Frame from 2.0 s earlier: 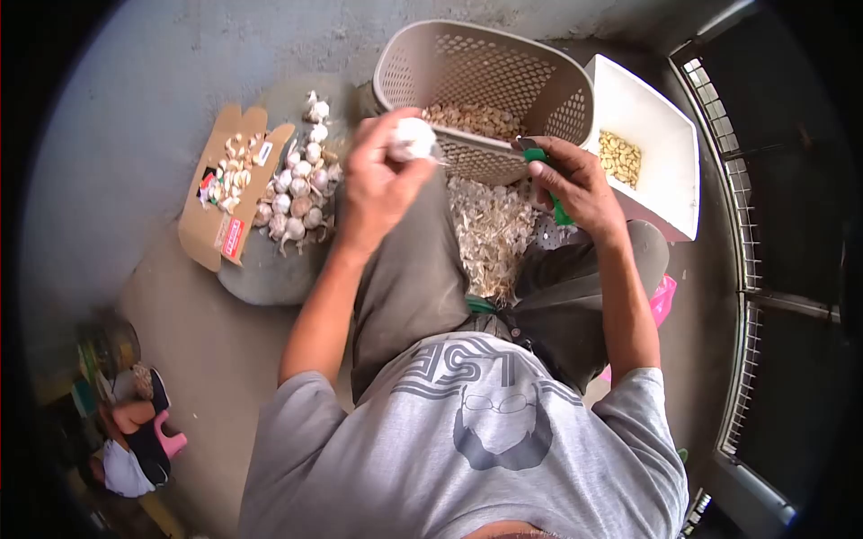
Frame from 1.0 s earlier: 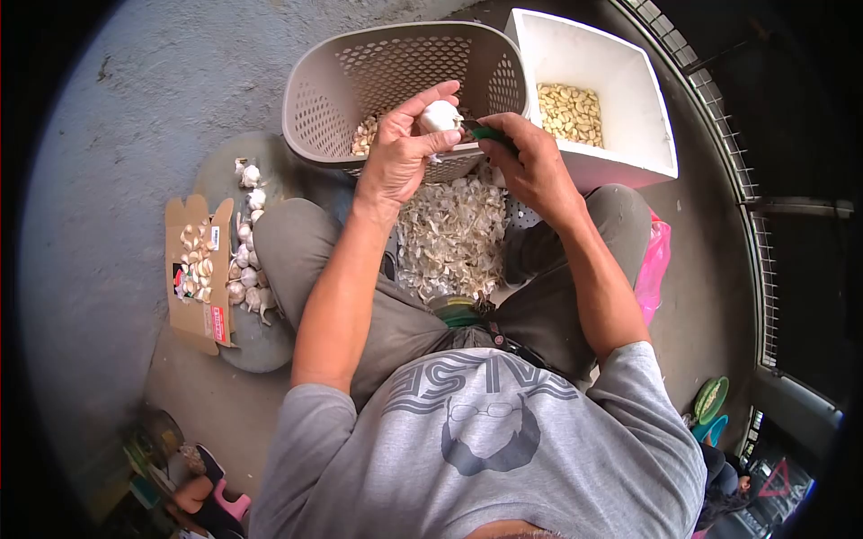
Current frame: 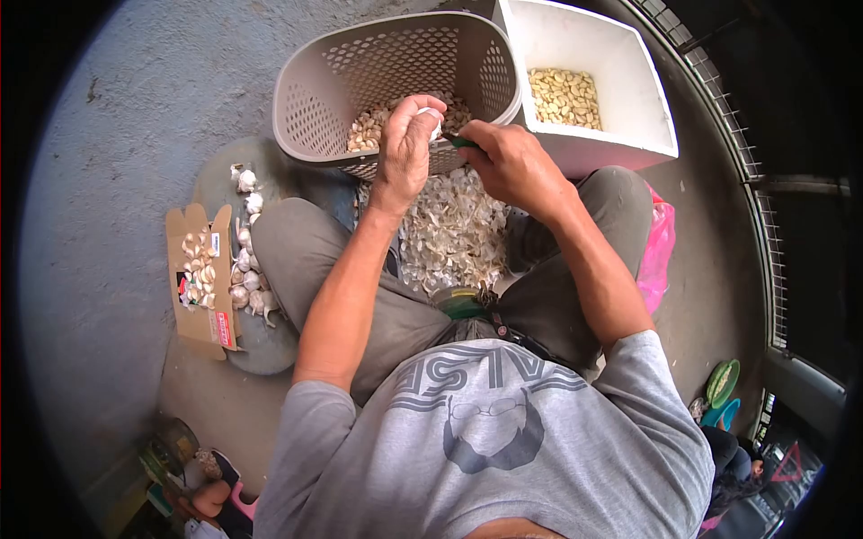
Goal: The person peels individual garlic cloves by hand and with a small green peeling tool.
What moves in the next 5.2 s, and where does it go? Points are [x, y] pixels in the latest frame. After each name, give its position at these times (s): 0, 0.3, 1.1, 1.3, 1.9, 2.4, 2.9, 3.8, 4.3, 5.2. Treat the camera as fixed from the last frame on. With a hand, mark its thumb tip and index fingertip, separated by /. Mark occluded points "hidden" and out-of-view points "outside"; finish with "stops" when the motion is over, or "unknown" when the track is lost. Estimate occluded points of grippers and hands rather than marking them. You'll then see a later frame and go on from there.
white garlic bulb: [429, 124] [399, 114] [453, 141] [450, 142] [439, 147] [442, 157] [445, 161] [451, 144] [427, 151] [456, 146]
green-handled peeling knife: [464, 141] [487, 142] [497, 169] [494, 172] [480, 143] [497, 151] [482, 149] [483, 151] [464, 156] [497, 143]
left hand: [432, 112]/[444, 109] [389, 97]/[410, 90] [452, 124]/[456, 116] [451, 123]/[453, 114] [430, 115]/[455, 117] [441, 120]/[464, 127] [442, 117]/[463, 131] [450, 126]/[448, 127] [415, 110]/[426, 118] [463, 140]/[470, 139]
right hand: [468, 159]/[473, 153] [466, 155]/[476, 151] [469, 140]/[466, 152] [469, 142]/[467, 152] [452, 159]/[453, 139] [472, 123]/[470, 129] [448, 145]/[452, 141] [460, 115]/[461, 124] [431, 142]/[434, 140] [464, 123]/[471, 129]

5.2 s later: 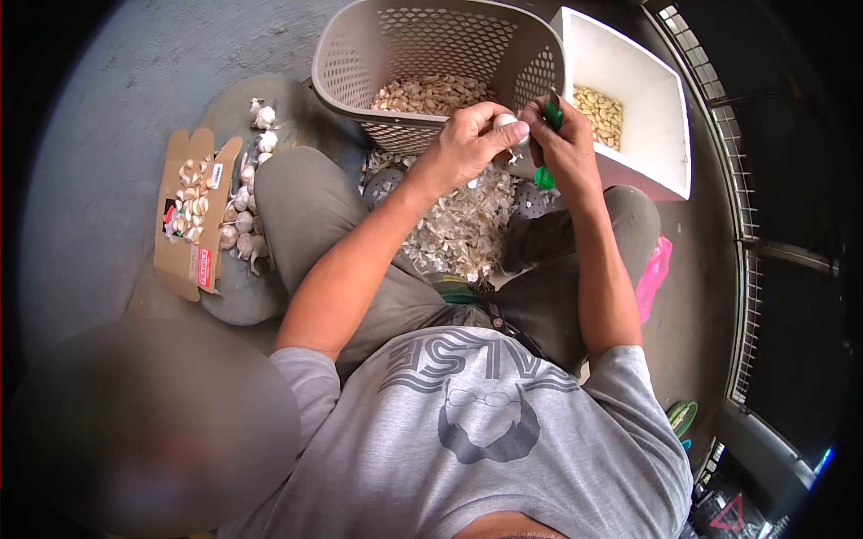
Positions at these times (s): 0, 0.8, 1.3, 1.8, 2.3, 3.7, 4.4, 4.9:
white garlic bulb: [507, 131] [504, 126] [487, 118] [495, 119] [504, 116] [513, 128] [487, 109] [488, 110]
green-handled peeling knife: [547, 139] [543, 143] [537, 145] [544, 126] [547, 130] [559, 121] [522, 140] [518, 140]
left hand: [519, 126]/[520, 128] [497, 99]/[514, 116] [472, 83]/[497, 106] [487, 82]/[503, 102] [522, 113]/[518, 97] [510, 119]/[521, 120] [478, 86]/[494, 104] [471, 84]/[488, 98]
right hand: [522, 112]/[526, 119] [520, 112]/[516, 112] [535, 95]/[527, 109] [506, 117]/[517, 108] [522, 102]/[525, 107] [530, 113]/[530, 107] [495, 106]/[496, 111] [488, 101]/[492, 107]

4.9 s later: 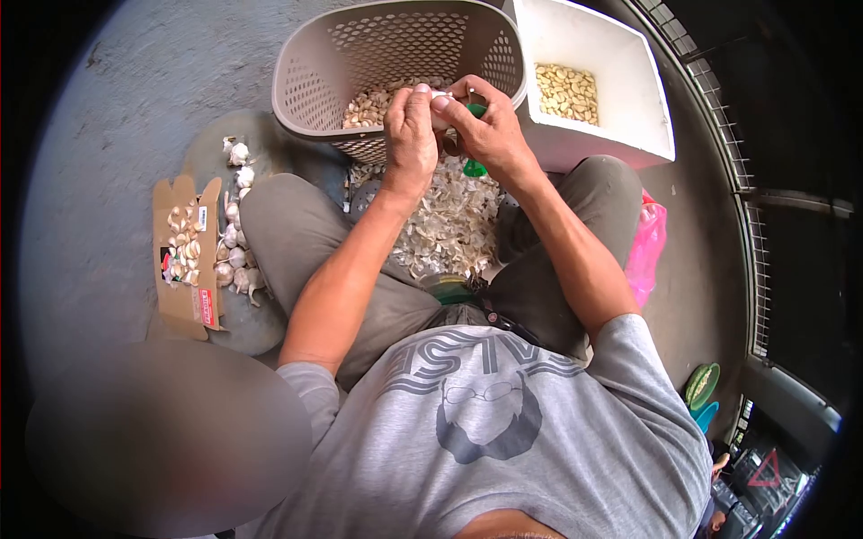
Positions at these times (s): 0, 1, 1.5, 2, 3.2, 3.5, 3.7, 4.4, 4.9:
white garlic bulb: [441, 110] [440, 116] [435, 113] [436, 129] [440, 146] [429, 126] [429, 119] [441, 121] [448, 125]
green-handled peeling knife: [476, 135] [472, 135] [478, 134] [481, 127] [482, 138] [487, 124] [492, 112] [491, 111] [542, 125]
left hand: [419, 88]/[440, 98] [428, 92]/[432, 94] [425, 99]/[430, 96] [436, 95]/[447, 100] [441, 94]/[463, 105] [417, 79]/[433, 91] [417, 72]/[433, 81] [450, 81]/[458, 79] [466, 160]/[467, 159]
right hand: [438, 101]/[445, 106] [449, 98]/[459, 88] [452, 103]/[447, 99] [449, 116]/[452, 101] [445, 120]/[448, 102] [455, 106]/[458, 90] [459, 91]/[462, 74] [460, 91]/[465, 65] [519, 117]/[521, 79]

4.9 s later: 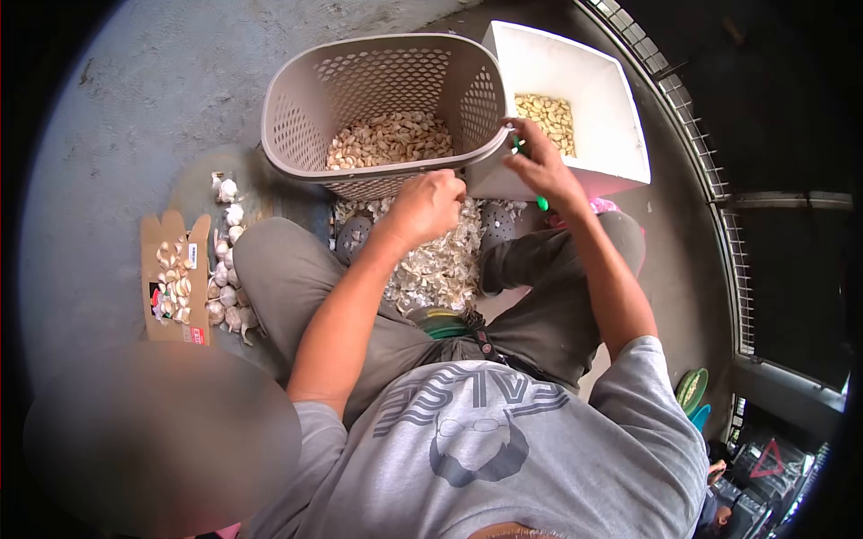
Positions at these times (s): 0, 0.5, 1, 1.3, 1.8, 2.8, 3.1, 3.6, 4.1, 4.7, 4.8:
white garlic bulb: [438, 169] [446, 173] [414, 142] [408, 146] [409, 134] [411, 113] [411, 113] [406, 127] [402, 135] [386, 129] [387, 129]
green-handled peeling knife: [529, 168] [520, 134] stops
left hand: [454, 201]/[455, 199] [443, 140]/[459, 143] [397, 127]/[412, 117] [399, 126]/[411, 119] [398, 100]/[414, 102] [388, 86]/[412, 99] [380, 83]/[406, 96] [386, 96]/[407, 108] [388, 106]/[407, 122] [377, 106]/[388, 107] [376, 109]/[390, 107]
right hand: [503, 157]/[505, 119] [514, 124]/[516, 85] [516, 114]/[520, 74] [515, 101]/[517, 66] [411, 116]/[418, 111] [410, 107]/[413, 104] [414, 132]/[429, 97] [423, 156]/[427, 133] [458, 216]/[448, 206] [463, 144]/[457, 136] [461, 125]/[455, 117]

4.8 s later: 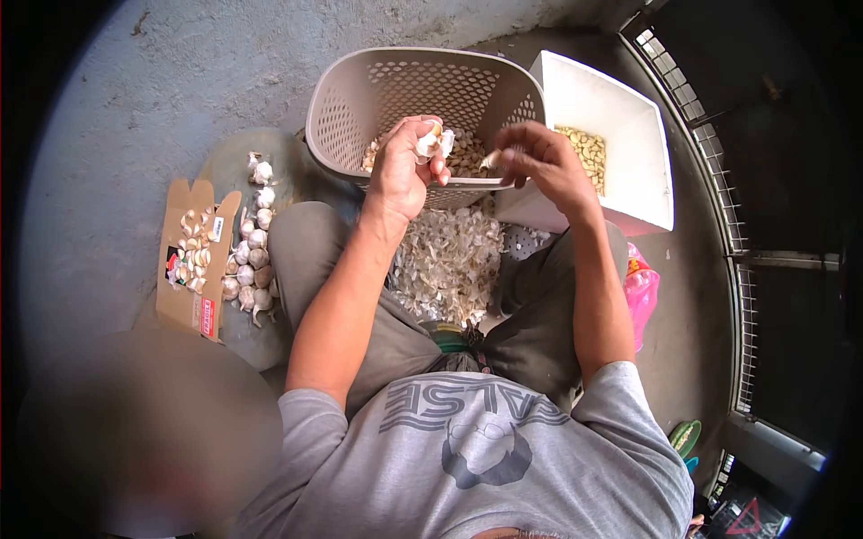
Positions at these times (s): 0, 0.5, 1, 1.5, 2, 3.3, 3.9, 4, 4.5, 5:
white garlic bulb: [433, 143] [452, 146] [447, 144] [453, 136] [452, 141] [414, 139] [442, 146] [439, 151] [450, 142] [431, 134]
left hand: [426, 121]/[439, 122] [438, 127]/[449, 137] [430, 117]/[445, 142] [418, 111]/[457, 126] [430, 111]/[451, 138] [391, 112]/[407, 125] [424, 113]/[441, 128] [420, 115]/[444, 138] [444, 124]/[452, 134] [414, 115]/[430, 128]
right hand: [504, 151]/[499, 142] [459, 137]/[468, 154] [450, 129]/[455, 147] [470, 118]/[468, 134] [468, 145]/[464, 123] [465, 134]/[461, 125] [446, 132]/[441, 133] [446, 125]/[438, 131] [456, 115]/[453, 142] [436, 133]/[433, 134]

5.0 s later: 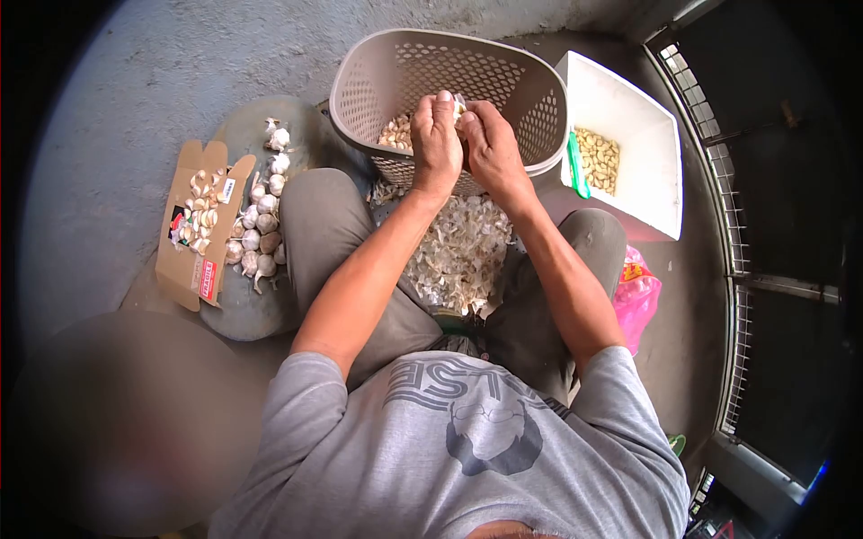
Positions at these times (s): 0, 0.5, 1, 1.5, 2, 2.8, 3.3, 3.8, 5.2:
white garlic bulb: [458, 113] [463, 111] [468, 120] [457, 115] [450, 112] [472, 133] [456, 119] [461, 117] [452, 115]
left hand: [444, 93]/[458, 108] [447, 84]/[459, 101] [457, 88]/[468, 107] [440, 87]/[457, 100] [433, 82]/[443, 95] [451, 93]/[472, 119] [432, 83]/[455, 107] [434, 78]/[463, 105] [438, 90]/[450, 102]
right hand: [464, 113]/[461, 114] [468, 121]/[470, 98] [479, 115]/[480, 112] [482, 109]/[475, 109] [510, 119]/[504, 122] [478, 117]/[476, 111] [460, 111]/[466, 121] [464, 117]/[468, 108] [502, 115]/[500, 115]

